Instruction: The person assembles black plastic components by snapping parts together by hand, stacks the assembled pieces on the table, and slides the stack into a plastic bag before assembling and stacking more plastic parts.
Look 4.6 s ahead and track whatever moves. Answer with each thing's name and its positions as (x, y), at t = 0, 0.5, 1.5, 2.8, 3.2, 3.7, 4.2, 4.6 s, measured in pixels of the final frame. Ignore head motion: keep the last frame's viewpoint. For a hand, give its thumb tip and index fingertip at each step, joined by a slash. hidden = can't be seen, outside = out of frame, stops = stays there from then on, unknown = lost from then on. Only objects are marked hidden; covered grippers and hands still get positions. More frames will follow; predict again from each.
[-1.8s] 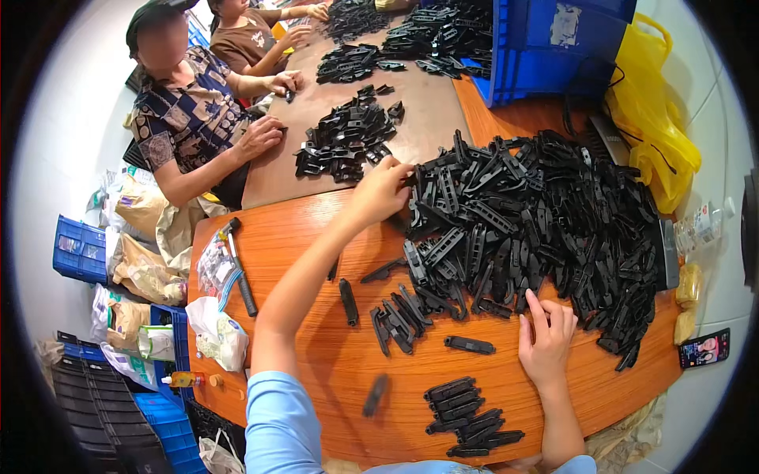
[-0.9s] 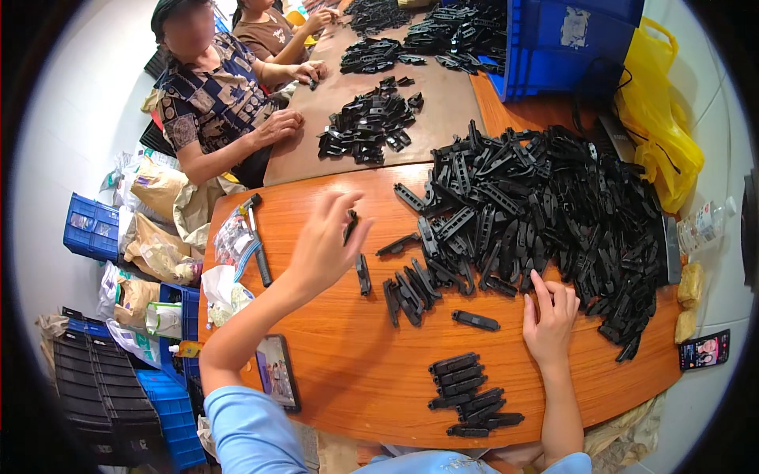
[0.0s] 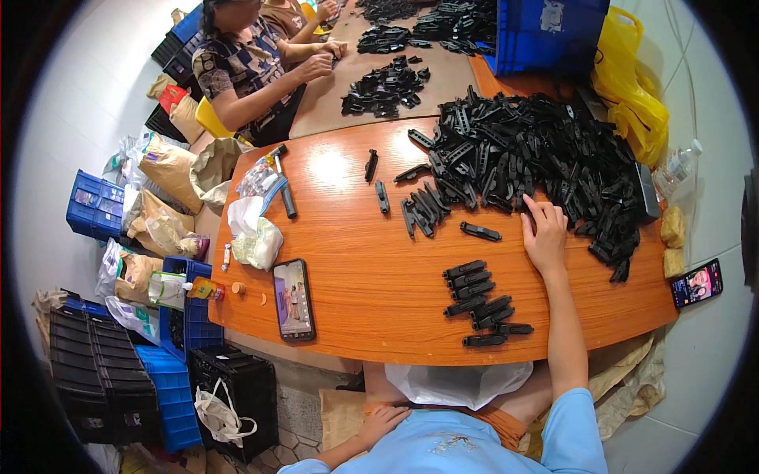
black plastic base piece: hidden hidden (453, 236) (481, 250) (469, 248) (477, 250) (477, 250) (478, 277)
black plastic cover piece: hidden hidden (473, 233) (482, 240) (474, 241) (481, 247) (479, 248) hidden
left hand: (398, 423)/(410, 410) (395, 415)/(398, 404) (456, 240)/(458, 226) (468, 261)/(466, 248) (465, 254)/(457, 232) (467, 257)/(480, 236) (461, 257)/(475, 242) (468, 265)/(469, 264)
right hand: (525, 217)/(525, 198) (524, 211)/(524, 192) (482, 256)/(486, 241) (487, 232)/(485, 233) (483, 248)/(481, 231) (488, 255)/(485, 238) (486, 259)/(482, 238) (556, 210)/(562, 205)

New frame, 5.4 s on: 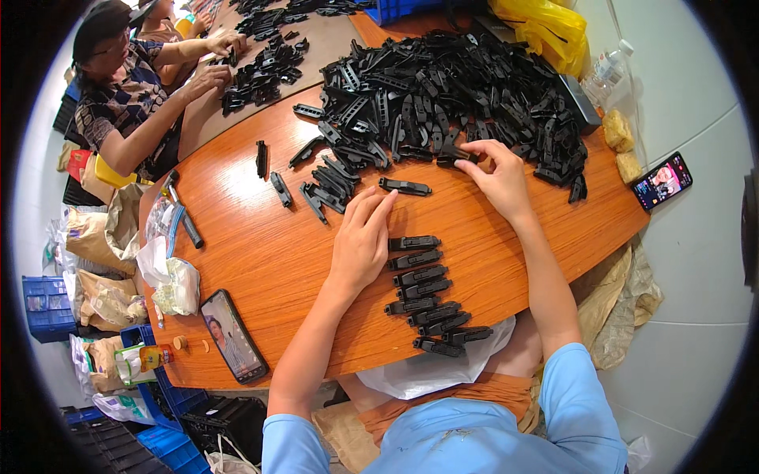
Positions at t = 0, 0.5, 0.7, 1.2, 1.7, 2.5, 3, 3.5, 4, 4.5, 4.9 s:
black plastic base piece: (404, 186) (404, 186) (404, 185) (395, 203) (397, 203) (387, 209) (397, 206) (401, 219) (415, 228) stops
black plastic cover piece: (461, 154) (445, 185) (428, 173) (405, 192) (401, 200) (391, 206) (399, 205) hidden hidden hidden hidden
black plastic base piece: hidden hidden hidden hidden hidden hidden hidden hidden (320, 210) (330, 231) (387, 204)
black plastic cover piece: hidden hidden hidden (454, 163) (454, 163) (454, 163) (454, 163) (454, 163) (447, 163) (431, 174) (401, 190)
left hand: (377, 224)/(394, 192) (374, 218)/(384, 185) (374, 219)/(384, 186) (384, 214)/(386, 198) (385, 218)/(388, 191) (382, 218)/(382, 188) (377, 225)/(388, 190) (341, 210)/(338, 184) (308, 225)/(302, 190) (321, 238)/(317, 211) (380, 213)/(377, 183)
right hand: (460, 163)/(462, 148) (445, 200)/(441, 179) (430, 185)/(423, 163) (412, 204)/(398, 181) (414, 203)/(395, 189) (408, 210)/(397, 191) (419, 210)/(396, 193) (417, 217)/(402, 208) (446, 172)/(442, 150) (430, 181)/(431, 166) (412, 197)/(402, 177)

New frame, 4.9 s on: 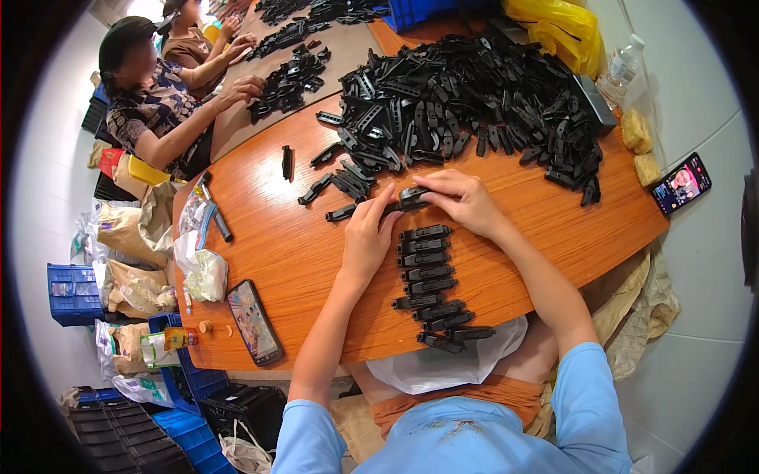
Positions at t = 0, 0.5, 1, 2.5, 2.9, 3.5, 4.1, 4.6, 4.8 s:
stack of assembled black plastic pieces: (432, 292) (432, 292) (432, 292) (432, 292) (432, 292) (432, 292) (432, 292) (422, 275) (428, 299)
black plastic base piece: (423, 246) (423, 246) (423, 246) (423, 246) (423, 246) (423, 246) (423, 246) (423, 246) (432, 270)
black plastic base piece: (425, 232) (425, 232) (425, 232) (425, 232) (425, 232) (425, 232) (425, 232) (425, 232) (428, 257)
black plastic base piece: (403, 205) (402, 205) (408, 205) (408, 197) (411, 199) (412, 215) (416, 214) (416, 214) (418, 247)
black plastic base piece: (343, 213) (343, 213) (343, 213) (343, 213) (343, 213) (343, 213) (377, 211) (366, 192) (371, 190)
black plastic cover piece: hidden hidden hidden hidden hidden hidden (427, 166) (414, 203) (415, 232)
left hand: (396, 213)/(392, 185) (398, 213)/(400, 187) (390, 219)/(398, 195) (393, 212)/(398, 185) (386, 222)/(400, 189) (350, 207)/(340, 182) (369, 217)/(380, 199) (359, 204)/(355, 194) (366, 205)/(361, 193)
right hand: (425, 198)/(415, 179) (427, 203)/(409, 188) (426, 205)/(411, 193) (415, 200)/(407, 183) (417, 204)/(406, 185) (424, 209)/(415, 196) (437, 183)/(426, 162) (422, 204)/(415, 192) (422, 238)/(413, 228)

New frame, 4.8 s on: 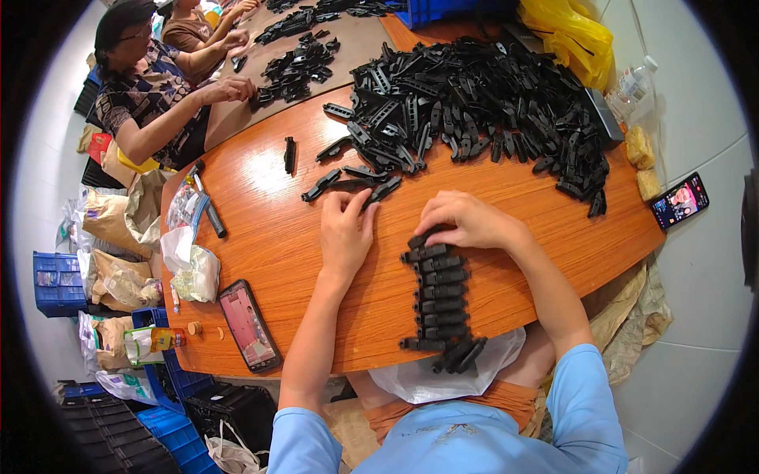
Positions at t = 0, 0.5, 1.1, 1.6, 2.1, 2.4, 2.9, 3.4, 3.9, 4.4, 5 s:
black plastic base piece: (442, 277) (447, 300) stops
black plastic base piece: (439, 263) (442, 286) stops
black plastic base piece: (426, 252) (427, 275) stops
black plastic base piece: (383, 191) (393, 212) (404, 210) (435, 257) stops
black plastic cover piece: (423, 237) (404, 206) (409, 208) hidden hidden hidden hidden hidden hidden hidden hidden
black plastic base piece: hidden (350, 184) (350, 184) (359, 183) (393, 206) (409, 209) (409, 213) (410, 215) (432, 246) stops
black plastic cover piece: hidden hidden hidden hidden (461, 159) (437, 168) (412, 208) (414, 214) hidden hidden hidden
black plastic base piece: hidden (364, 173) (364, 173) (364, 173) (364, 173) (364, 173) (364, 173) (364, 173) (358, 189) (365, 193) (406, 210)
black plastic cover piece: hidden hidden hidden hidden hidden hidden hidden hidden hidden (475, 142) (416, 190)
left hand: (371, 206)/(367, 193) (396, 220)/(396, 196) (389, 227)/(403, 201) (361, 209)/(362, 174) (389, 210)/(379, 201) (399, 214)/(391, 207) (409, 225)/(400, 192) (396, 215)/(385, 187) (389, 212)/(370, 189) (383, 215)/(373, 204) (394, 221)/(387, 201)
right hand: (430, 243)/(421, 233) (418, 212)/(406, 194) (428, 214)/(409, 201) (438, 211)/(429, 201) (467, 167)/(465, 151) (454, 177)/(444, 162) (423, 214)/(409, 197) (422, 218)/(411, 206) (465, 165)/(465, 144) (477, 164)/(472, 146) (439, 191)/(424, 173)

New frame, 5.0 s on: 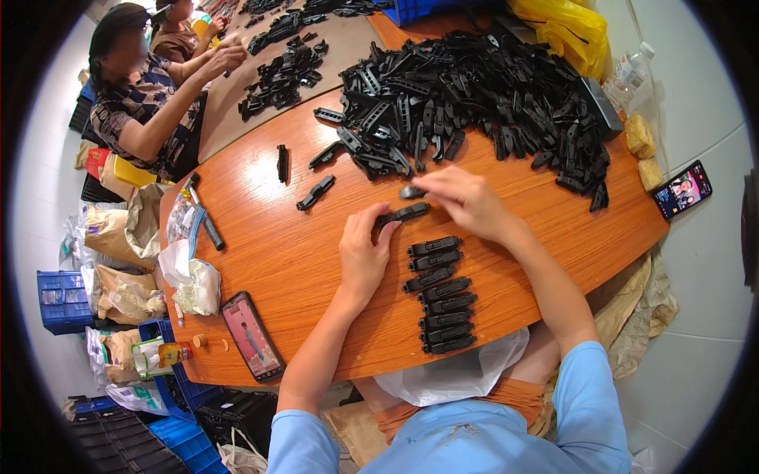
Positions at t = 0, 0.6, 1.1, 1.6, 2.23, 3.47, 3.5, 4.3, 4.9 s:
black plastic base piece: (403, 213) (405, 216) (409, 217) (431, 240) (431, 240) (431, 240) (431, 240) hidden hidden
black plastic cover piece: (413, 192) (408, 212) (412, 214) hidden hidden hidden hidden hidden hidden
black plastic base piece: (315, 192) (315, 192) (315, 192) (338, 192) (401, 210) (404, 230) (407, 234) (409, 222) (415, 233)
black plastic cover piece: hidden hidden (454, 143) (458, 155) (418, 187) (408, 227) (412, 231) hidden hidden
black plastic base piece: hidden hidden hidden hidden (357, 174) (357, 174) (357, 174) (358, 190) (357, 187)
left hand: (393, 225)/(384, 204) (398, 229)/(398, 199) (399, 226)/(391, 200) (328, 206)/(325, 192) (386, 222)/(386, 200) (376, 212)/(366, 189) (371, 206)/(363, 182) (352, 195)/(343, 187) (345, 190)/(340, 189)
right hand: (436, 192)/(420, 174) (425, 216)/(407, 202) (427, 216)/(411, 206) (459, 167)/(453, 148) (429, 193)/(419, 177) (420, 227)/(402, 216) (422, 226)/(405, 216) (544, 134)/(560, 129) (412, 258)/(407, 230)

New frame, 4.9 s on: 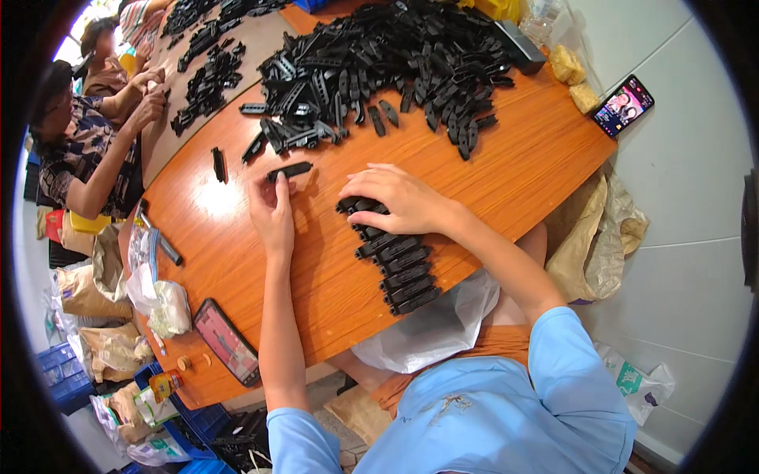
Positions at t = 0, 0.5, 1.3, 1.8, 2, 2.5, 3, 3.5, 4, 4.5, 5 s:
white plastic bag: (427, 329) (427, 329) (427, 329) (427, 329) (427, 329) (444, 328) (442, 313) (444, 316) (444, 319) (443, 308) (451, 320)
stack of assembled black plastic pieces: (393, 256) (420, 294) (403, 280) (403, 280) (403, 280) (391, 310) hidden hidden hidden hidden hidden
black plastic base piece: (289, 171) (306, 177) (333, 174) stops
left hand: (279, 177)/(275, 177) (299, 177)/(289, 165) (387, 358)/(352, 360) (372, 358)/(366, 351) (380, 352)/(376, 350) (380, 350)/(377, 345) (379, 353)/(381, 350) (388, 367)/(386, 342) (381, 361)/(352, 350) (411, 323)/(391, 288) (426, 339)/(423, 320)
right hand: (356, 224)/(345, 198) (434, 282)/(418, 260) (468, 270)/(479, 252) (486, 251)/(489, 230) (499, 261)/(504, 244) (403, 329)/(383, 294) (496, 282)/(522, 264) (505, 290)/(492, 274) (522, 274)/(528, 260) (473, 280)/(455, 254) (483, 308)/(466, 286)

